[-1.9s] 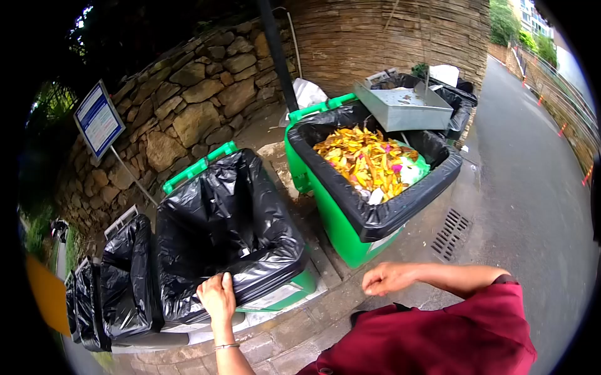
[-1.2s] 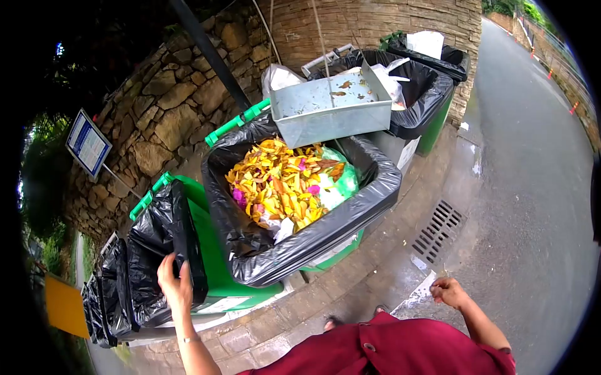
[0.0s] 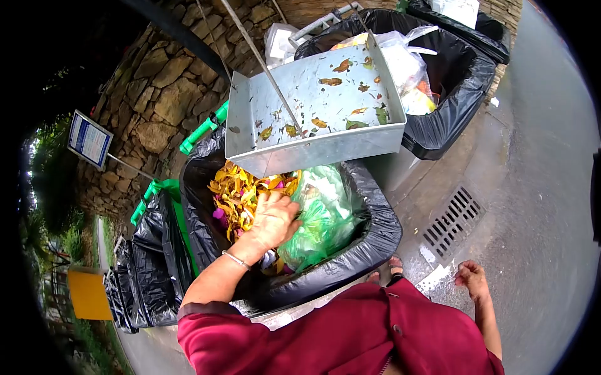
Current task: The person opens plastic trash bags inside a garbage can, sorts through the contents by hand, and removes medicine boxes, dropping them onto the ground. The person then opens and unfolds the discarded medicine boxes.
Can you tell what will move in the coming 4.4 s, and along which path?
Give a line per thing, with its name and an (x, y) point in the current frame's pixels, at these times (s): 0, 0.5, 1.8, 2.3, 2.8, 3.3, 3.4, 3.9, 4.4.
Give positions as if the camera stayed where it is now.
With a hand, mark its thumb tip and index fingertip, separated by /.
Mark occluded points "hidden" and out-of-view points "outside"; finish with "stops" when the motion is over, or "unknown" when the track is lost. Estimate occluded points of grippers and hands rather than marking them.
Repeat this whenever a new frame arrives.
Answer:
green plastic trash bag: (319, 216) (314, 219) (306, 213) stops
clear bag of food waste: (399, 58) (399, 58) (399, 58) (399, 58) (387, 50) (389, 57) stops
left hand: (299, 223)/(295, 210) (259, 234)/(257, 234) (474, 172)/(463, 161) (467, 119)/(464, 110) (450, 112)/(446, 104) (451, 101)/(447, 94) (445, 100)/(441, 93) (439, 101)/(432, 97) (439, 102)/(433, 97)
right hand: (460, 268)/(458, 270) (452, 270)/(451, 272) (514, 240)/(512, 243) (513, 82)/(509, 74) (409, 73)/(397, 74) (426, 52)/(421, 52) (428, 69)/(422, 69) (404, 87)/(403, 90) (417, 102)/(408, 111)

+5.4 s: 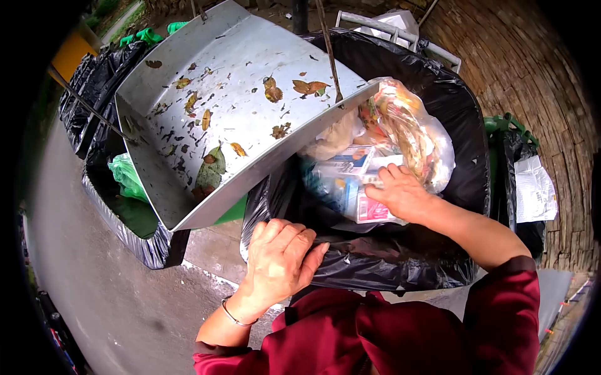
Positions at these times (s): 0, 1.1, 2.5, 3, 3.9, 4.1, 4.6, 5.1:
clear bag of medicine packaging: (355, 186) (396, 181) (401, 184) (419, 190) (428, 138) (437, 128) (436, 132) (466, 169)
left hand: (320, 248)/(312, 237) (319, 246)/(310, 233) (394, 157)/(390, 158) (426, 146)/(424, 148) (435, 191)/(441, 142) (432, 145)/(420, 112) (425, 143)/(424, 129) (498, 102)/(481, 103)
right hand: (384, 198)/(370, 192) (480, 164)/(463, 146) (419, 181)/(405, 149) (446, 152)/(444, 157) (454, 66)/(450, 70) (481, 91)/(478, 87) (429, 178)/(426, 168) (467, 222)/(477, 205)

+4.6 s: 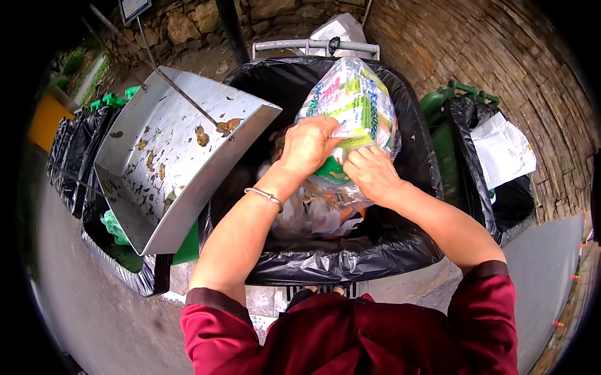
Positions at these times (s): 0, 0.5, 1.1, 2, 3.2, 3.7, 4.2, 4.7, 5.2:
clear bag of medicine packaging: (347, 127) (354, 153) (328, 147) (380, 127) (336, 170) (330, 171) (328, 180) (327, 181) (322, 182)
left hand: (338, 141)/(335, 128) (373, 74)/(359, 83) (317, 72)/(308, 85) (319, 98)/(306, 76) (292, 143)/(292, 148) (304, 150)/(295, 145) (315, 188)/(290, 140) (312, 173)/(287, 131) (310, 170)/(284, 129)
right hand: (354, 171)/(348, 163) (381, 203)/(380, 184) (371, 178)/(364, 137) (427, 140)/(426, 137) (360, 188)/(351, 170) (352, 182)/(359, 146) (351, 184)/(356, 160) (364, 172)/(360, 160) (335, 210)/(329, 209)

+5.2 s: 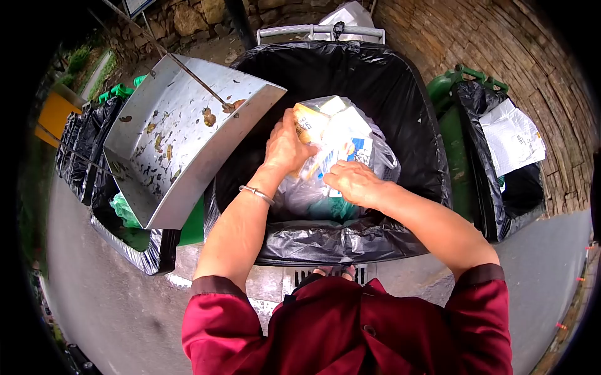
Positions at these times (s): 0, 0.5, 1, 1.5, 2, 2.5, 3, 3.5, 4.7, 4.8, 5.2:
clear bag of medicine packaging: (327, 159) (322, 144) (326, 142) (325, 140) (321, 141) (322, 141) (324, 141) (322, 140) (323, 142) (322, 144) (320, 147)
left hand: (314, 148)/(288, 108) (339, 158)/(333, 145) (331, 148)/(328, 144) (333, 150)/(326, 140) (326, 146)/(320, 142) (327, 149)/(326, 141) (329, 148)/(332, 143) (326, 146)/(326, 137) (331, 148)/(326, 147) (330, 148)/(326, 146) (329, 152)/(329, 152)
right hand: (340, 187)/(333, 187) (350, 133)/(352, 132) (351, 158)/(351, 157) (347, 147)/(344, 145) (346, 149)/(343, 146) (346, 138)/(341, 135) (346, 136)/(336, 127) (331, 137)/(333, 135) (352, 114)/(355, 103) (352, 111)/(356, 104) (346, 112)/(348, 105)

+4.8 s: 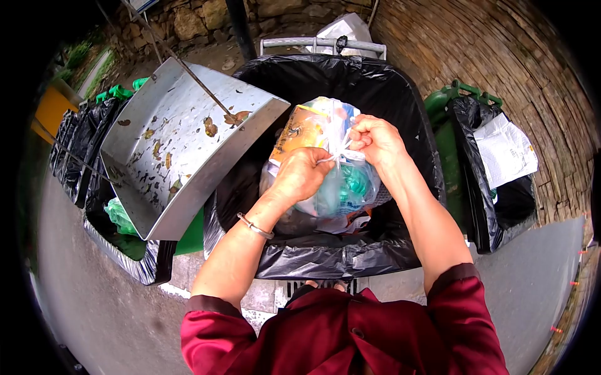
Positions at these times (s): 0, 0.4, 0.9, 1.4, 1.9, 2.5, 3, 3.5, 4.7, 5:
clear bag of medicine packaging: (324, 159) (322, 163) (326, 165) (327, 166) (340, 171) (325, 185) (318, 189) (307, 185) (325, 200) (342, 185)
stack of medicine boxes: hidden hidden hidden hidden (352, 156) (346, 174) (301, 162) (309, 164) (347, 169) (488, 200)
left hand: (332, 164)/(328, 162) (331, 168)/(330, 167) (333, 173)/(334, 175) (312, 178)/(311, 175) (279, 195)/(278, 197) (257, 219)/(256, 221) (254, 212)/(248, 224) (256, 214)/(251, 222) (260, 221)/(260, 224) (260, 219)/(258, 222)
right hand: (354, 127)/(359, 121) (350, 130)/(352, 122) (386, 121)/(393, 136) (380, 132)/(375, 134) (408, 120)/(411, 131) (345, 208)/(346, 187) (365, 148)/(357, 137) (317, 145)/(318, 140) (388, 173)/(389, 128) (525, 226)/(528, 209)

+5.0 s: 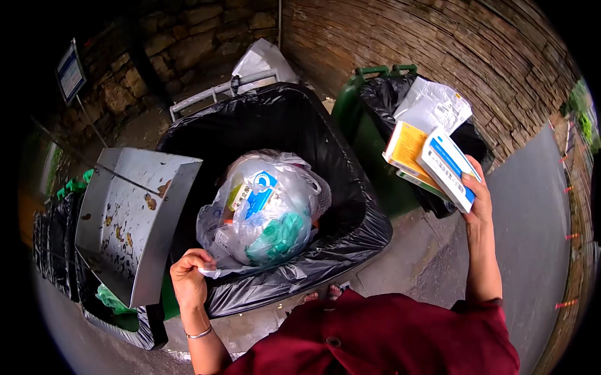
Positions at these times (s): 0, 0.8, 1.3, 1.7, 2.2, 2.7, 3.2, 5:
clear bag of medicine packaging: (263, 214) (265, 215) (239, 220) (233, 226) (236, 225) (221, 223) (215, 226) hidden
stack of medicine boxes: (432, 164) (385, 274) stops
long blue and white medicine box: (257, 194) (257, 194) (256, 196) (254, 200) (395, 275) (291, 303) stops
right hand: (463, 175)/(464, 156) (441, 238)/(443, 228) (260, 186)/(266, 169) (257, 194)/(268, 193) (392, 205)/(388, 175) (255, 206)/(250, 192) (255, 188)/(254, 180) (297, 220)/(281, 208)

